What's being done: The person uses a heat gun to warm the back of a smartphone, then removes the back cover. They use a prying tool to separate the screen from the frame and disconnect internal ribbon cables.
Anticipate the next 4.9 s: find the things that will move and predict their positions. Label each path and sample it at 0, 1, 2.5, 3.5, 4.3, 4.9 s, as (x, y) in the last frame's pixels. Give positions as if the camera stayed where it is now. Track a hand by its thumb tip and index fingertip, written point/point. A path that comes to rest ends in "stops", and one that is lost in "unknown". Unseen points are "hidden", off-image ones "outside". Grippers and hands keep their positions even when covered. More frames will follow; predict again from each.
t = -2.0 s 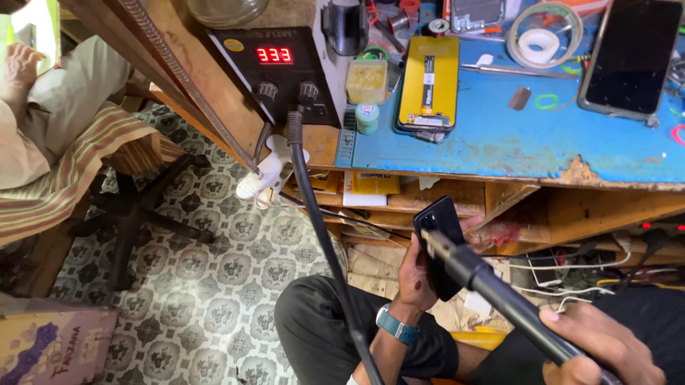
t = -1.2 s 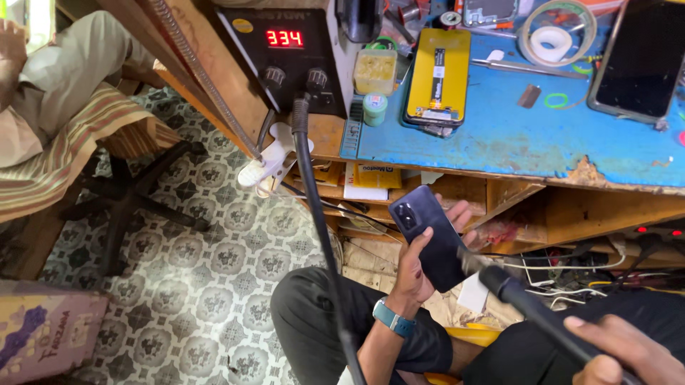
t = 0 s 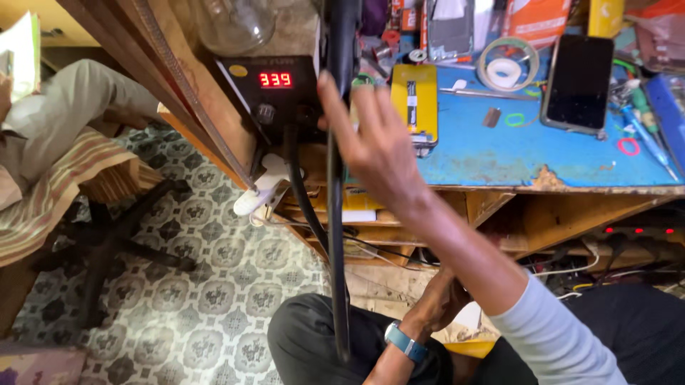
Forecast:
black heat gun wand: (342, 37) (321, 89) stops
dark smartphone under repair: hidden (473, 243) (464, 303) (466, 296) stops
small flat metal prying blade: (492, 118) (492, 118) (491, 278) (496, 270) (504, 269) (499, 271)
left hand: (461, 245)/(495, 238) (501, 270)/(441, 208) (469, 340)/(443, 272) (470, 333)/(442, 264) (476, 329)/(446, 260) (467, 327)/(442, 260)
right hand: (323, 116)/(323, 70) (492, 222)/(479, 204) (502, 284)/(506, 269) (508, 275)/(511, 261) (515, 275)/(520, 260) (506, 276)/(509, 262)

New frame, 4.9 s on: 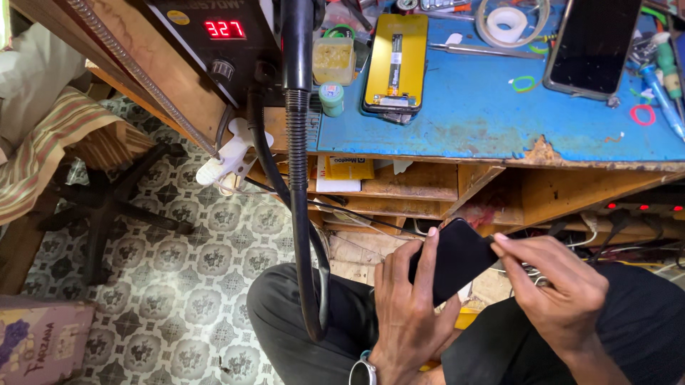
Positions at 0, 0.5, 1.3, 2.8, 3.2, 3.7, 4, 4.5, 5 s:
dark smartphone under repair: (452, 262) (460, 270) (441, 273) (435, 277) (440, 265) (441, 278) (444, 272) (449, 267) (449, 268)
small flat metal prying blade: (492, 242) (491, 244) (465, 263) hidden (521, 108) stops
left hand: (454, 297)/(430, 229) (464, 303)/(433, 233) (468, 289)/(416, 231) (449, 286)/(414, 231) (455, 280)/(417, 221) (456, 290)/(415, 232) (452, 301)/(410, 237) (454, 273)/(419, 225) (440, 281)/(436, 247)
right hand: (498, 248)/(502, 233) (505, 249)/(499, 233) (473, 272)/(478, 257) (526, 151)/(520, 138) (453, 250)/(449, 207) (459, 270)/(452, 229) (458, 278)/(450, 230) (452, 280)/(461, 242) (463, 297)/(466, 266)

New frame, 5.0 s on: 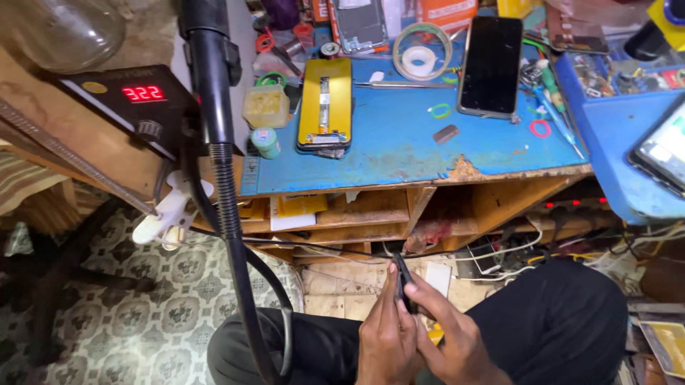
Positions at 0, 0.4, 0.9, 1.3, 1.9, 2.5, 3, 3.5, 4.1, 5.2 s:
dark smartphone under repair: (406, 289) (403, 293) (402, 292) (408, 288) (407, 298) (397, 314) (419, 311) (408, 321) (413, 323) (380, 282)
phone back cover with purple inner side: hidden (403, 293) (402, 292) (407, 284) (416, 287) (417, 319) (471, 276) (472, 310) (485, 255) (403, 133)
left hand: (398, 303)/(390, 270) (420, 312)/(418, 283) (409, 323)/(412, 282) (412, 316)/(403, 276) (409, 296)/(339, 246) (398, 317)/(391, 244) (410, 304)/(432, 282) (396, 284)/(433, 293) (395, 280)/(439, 302) (336, 264)/(390, 233)
right hand: (422, 316)/(420, 284) (441, 310)/(428, 266) (435, 303)/(428, 264) (429, 310)/(431, 266) (442, 311)/(450, 280) (426, 309)/(408, 290) (442, 275)/(437, 261) (444, 287)/(435, 265) (454, 248)/(454, 237) (527, 114)/(533, 109)

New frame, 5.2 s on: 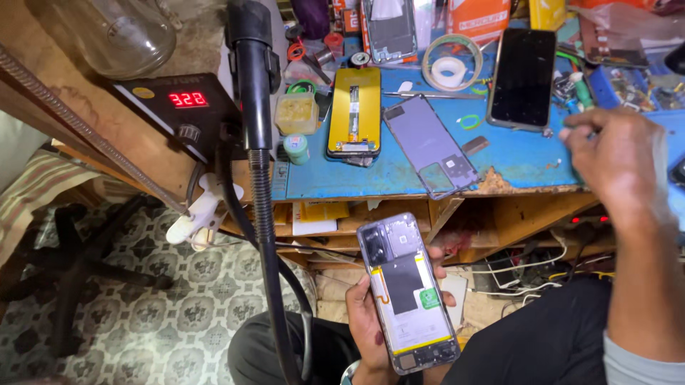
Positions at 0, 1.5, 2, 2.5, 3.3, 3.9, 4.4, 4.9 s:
dark smartphone under repair: (408, 293) (424, 316) stops
phone back cover with purple inner side: (430, 147) (430, 147) (430, 147) (430, 147) (430, 147) (430, 147) (430, 147) (490, 130)
black smartphone in a clear case: (522, 79) (522, 79) (522, 79) (522, 71) outside outside hidden hidden
left hand: (364, 273)/(418, 244) (396, 284)/(451, 278) (397, 281)/(455, 278) (399, 282)/(452, 275) (397, 287)/(449, 281) (396, 286)/(448, 276) (398, 281)/(454, 278) (401, 281)/(461, 279)
right hand: (560, 128)/(566, 123) (591, 63)/(580, 70) (546, 92)/(546, 74) (482, 98)/(572, 49) (672, 174)/outside outside (508, 209)/(518, 173) (551, 141)/(537, 125)

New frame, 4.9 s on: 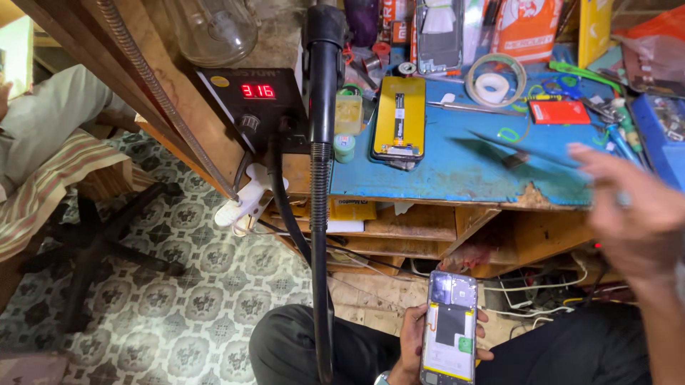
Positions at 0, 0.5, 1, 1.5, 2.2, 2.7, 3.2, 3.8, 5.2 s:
phone back cover with purple inner side: (530, 152) (487, 186) stops
right hand: (591, 167)/(578, 151) (561, 206)/(524, 190) (631, 117)/(607, 103) (594, 99)/(584, 89) (595, 110)/(578, 92) (611, 100)/(603, 86) (588, 106)/(592, 90) (596, 103)/(599, 87) (585, 108)/(588, 91)

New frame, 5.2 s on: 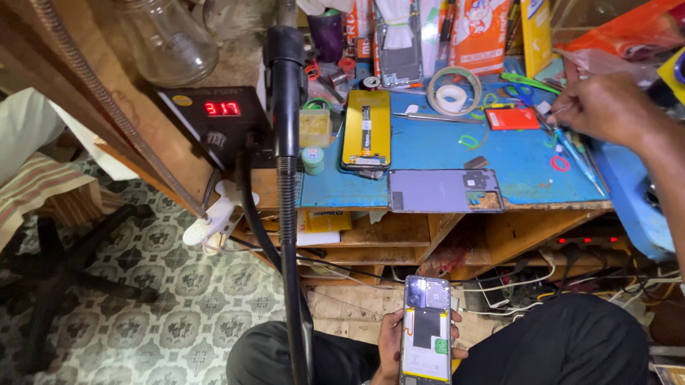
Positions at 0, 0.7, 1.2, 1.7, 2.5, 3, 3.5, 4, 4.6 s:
dark smartphone under repair: (426, 334) (427, 333) (426, 331) (426, 331) (425, 328) (429, 294) (433, 314) (424, 357) (414, 358)
teal-green precision screwdriver: (576, 139) (576, 139) (576, 139) (576, 139) (576, 139) (576, 139) (500, 226) (431, 305) (430, 298)
small square silver metal piece: hidden hidden hidden hidden (424, 320) (422, 277) (428, 302) (423, 352) (413, 353)
left hand: (402, 296)/(458, 295) (401, 298)/(457, 295) (399, 294)/(459, 294) (400, 299)/(454, 296) (411, 319)/(435, 288) (377, 265)/(438, 242) (392, 278)/(447, 268) (392, 332)/(414, 310) (382, 330)/(397, 297)
right hand: (532, 115)/(534, 100) (539, 109)/(533, 93) (545, 105)/(532, 99) (560, 81)/(557, 69) (495, 207)/(492, 201) (572, 160)/(574, 156) (581, 176)/(561, 180) (446, 323)/(482, 292) (451, 325)/(488, 294)

